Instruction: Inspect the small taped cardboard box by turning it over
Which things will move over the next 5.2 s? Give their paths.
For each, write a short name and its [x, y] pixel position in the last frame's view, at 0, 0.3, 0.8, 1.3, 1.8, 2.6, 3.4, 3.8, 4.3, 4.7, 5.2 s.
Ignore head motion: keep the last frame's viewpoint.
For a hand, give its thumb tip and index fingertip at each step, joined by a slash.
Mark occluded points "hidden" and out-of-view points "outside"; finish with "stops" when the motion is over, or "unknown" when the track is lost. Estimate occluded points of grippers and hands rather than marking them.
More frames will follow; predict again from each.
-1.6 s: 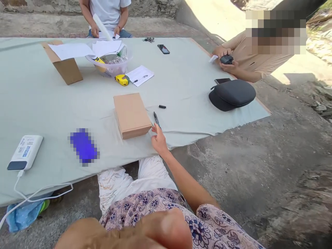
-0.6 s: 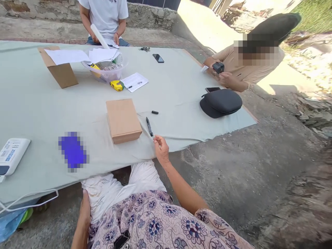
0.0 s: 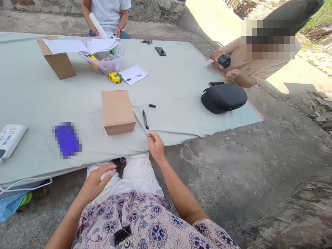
small taped cardboard box: [118, 112] [118, 112] [118, 111] [116, 107] [116, 107] [118, 108] [119, 109] [118, 110] [119, 111] [117, 108] [111, 100]
left hand: [112, 172]/[115, 169] [103, 146]/[102, 139] [109, 139]/[103, 129] [115, 131]/[114, 123] [116, 134]/[112, 123] [109, 133]/[109, 128] [109, 134]/[110, 128] [109, 134]/[110, 129] [108, 135]/[110, 130] [112, 136]/[104, 124] [110, 114]/[101, 109]
right hand: [150, 139]/[147, 133] [141, 133]/[139, 124] [128, 138]/[128, 133] [112, 146]/[110, 146] [130, 130]/[129, 120] [128, 132]/[128, 123] [129, 132]/[128, 126] [129, 132]/[128, 127] [130, 134]/[131, 124] [131, 131]/[136, 116] [114, 112]/[125, 104]

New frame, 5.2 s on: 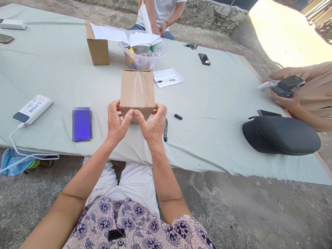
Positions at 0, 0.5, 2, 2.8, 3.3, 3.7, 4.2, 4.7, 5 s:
small taped cardboard box: [137, 95] [140, 94] [138, 99] [141, 100] [143, 104] [143, 101] [142, 96] stops
left hand: [132, 111]/[123, 102] [132, 104]/[126, 96] [121, 121]/[119, 112] [129, 125]/[122, 112] [137, 135]/[121, 115] [140, 126]/[125, 107] [130, 113]/[126, 105] [124, 120]/[124, 119] [123, 125]/[122, 116]
right hand: [136, 110]/[152, 105] [157, 102]/[153, 107] [147, 127]/[154, 116] [144, 128]/[150, 118] [142, 132]/[156, 120] [146, 124]/[156, 115] [149, 116]/[149, 113] [147, 124]/[145, 124] [146, 128]/[148, 124]

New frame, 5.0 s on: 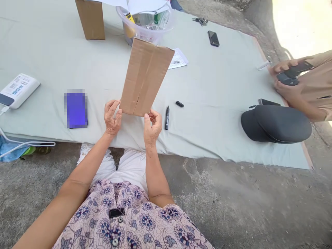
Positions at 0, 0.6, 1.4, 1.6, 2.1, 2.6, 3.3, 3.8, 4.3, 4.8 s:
small taped cardboard box: [145, 77] [144, 76] [143, 81] [141, 81] [134, 87] [133, 91] [134, 90] [134, 89] [143, 90] [142, 91]
left hand: [121, 111]/[120, 101] [127, 113]/[121, 99] [122, 112]/[123, 105] [117, 107]/[117, 101] [119, 109]/[117, 98] [120, 108]/[115, 98] [115, 106]/[116, 102] [116, 106]/[116, 104] [127, 115]/[124, 100] [127, 114]/[122, 98]
right hand: [147, 115]/[148, 110] [133, 110]/[148, 107] [132, 112]/[133, 106] [131, 108]/[127, 105] [142, 105]/[153, 98] [143, 108]/[150, 105] [148, 114]/[148, 112] [145, 116]/[149, 111] [154, 117]/[155, 115] [152, 116]/[157, 112]

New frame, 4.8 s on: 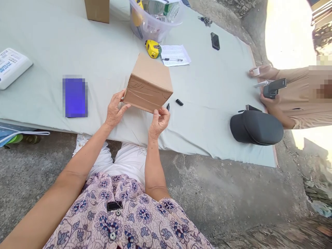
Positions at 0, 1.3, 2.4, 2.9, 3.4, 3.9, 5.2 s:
small taped cardboard box: [148, 84] [145, 81] [149, 86] [147, 86] [144, 87] [142, 88] [141, 89]
left hand: [130, 107]/[126, 90] [134, 112]/[123, 96] [114, 101]/[117, 90] [123, 103]/[115, 88] [121, 103]/[114, 90] [120, 101]/[111, 88] [122, 100]/[110, 82]
right hand: [156, 111]/[160, 108] [150, 113]/[156, 110] [135, 107]/[128, 98] [138, 99]/[141, 89] [163, 107]/[167, 100] [161, 111]/[162, 110] [150, 122]/[153, 116]

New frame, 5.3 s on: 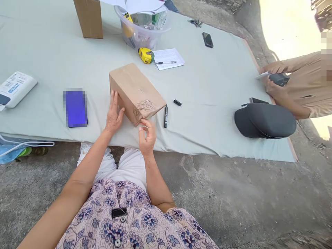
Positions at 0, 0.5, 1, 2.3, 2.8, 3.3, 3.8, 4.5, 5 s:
small taped cardboard box: [136, 94] [151, 91] [149, 91] [147, 94] [143, 95] [144, 95] [144, 94] [146, 94] [142, 96]
left hand: [125, 110]/[118, 93] [128, 112]/[129, 107] [124, 112]/[126, 111] [122, 113]/[124, 113] [120, 115]/[124, 114] [120, 113]/[123, 113] [120, 114]/[123, 113] [122, 118]/[125, 113] [127, 116]/[131, 111]
right hand: [138, 128]/[138, 121] [159, 123]/[162, 118] [145, 125]/[147, 118] [144, 127]/[146, 119] [143, 126]/[147, 119] [144, 126]/[146, 120] [144, 126]/[146, 120] [144, 127]/[146, 120] [137, 129]/[137, 122]

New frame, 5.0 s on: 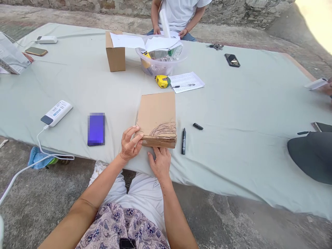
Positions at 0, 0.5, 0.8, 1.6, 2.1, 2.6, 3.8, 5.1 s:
left hand: [140, 140]/[143, 136] [136, 137]/[140, 135] [136, 137]/[139, 135] [135, 136]/[132, 128] [135, 137]/[135, 131] [137, 138]/[137, 135] [143, 140]/[138, 137] [135, 133]/[135, 138]
right hand: [150, 152]/[151, 145] [154, 151]/[151, 149] [171, 155]/[176, 151] [161, 152]/[169, 142] [162, 151]/[166, 145] [161, 151]/[167, 145] [161, 152]/[169, 143] [161, 153]/[169, 148]

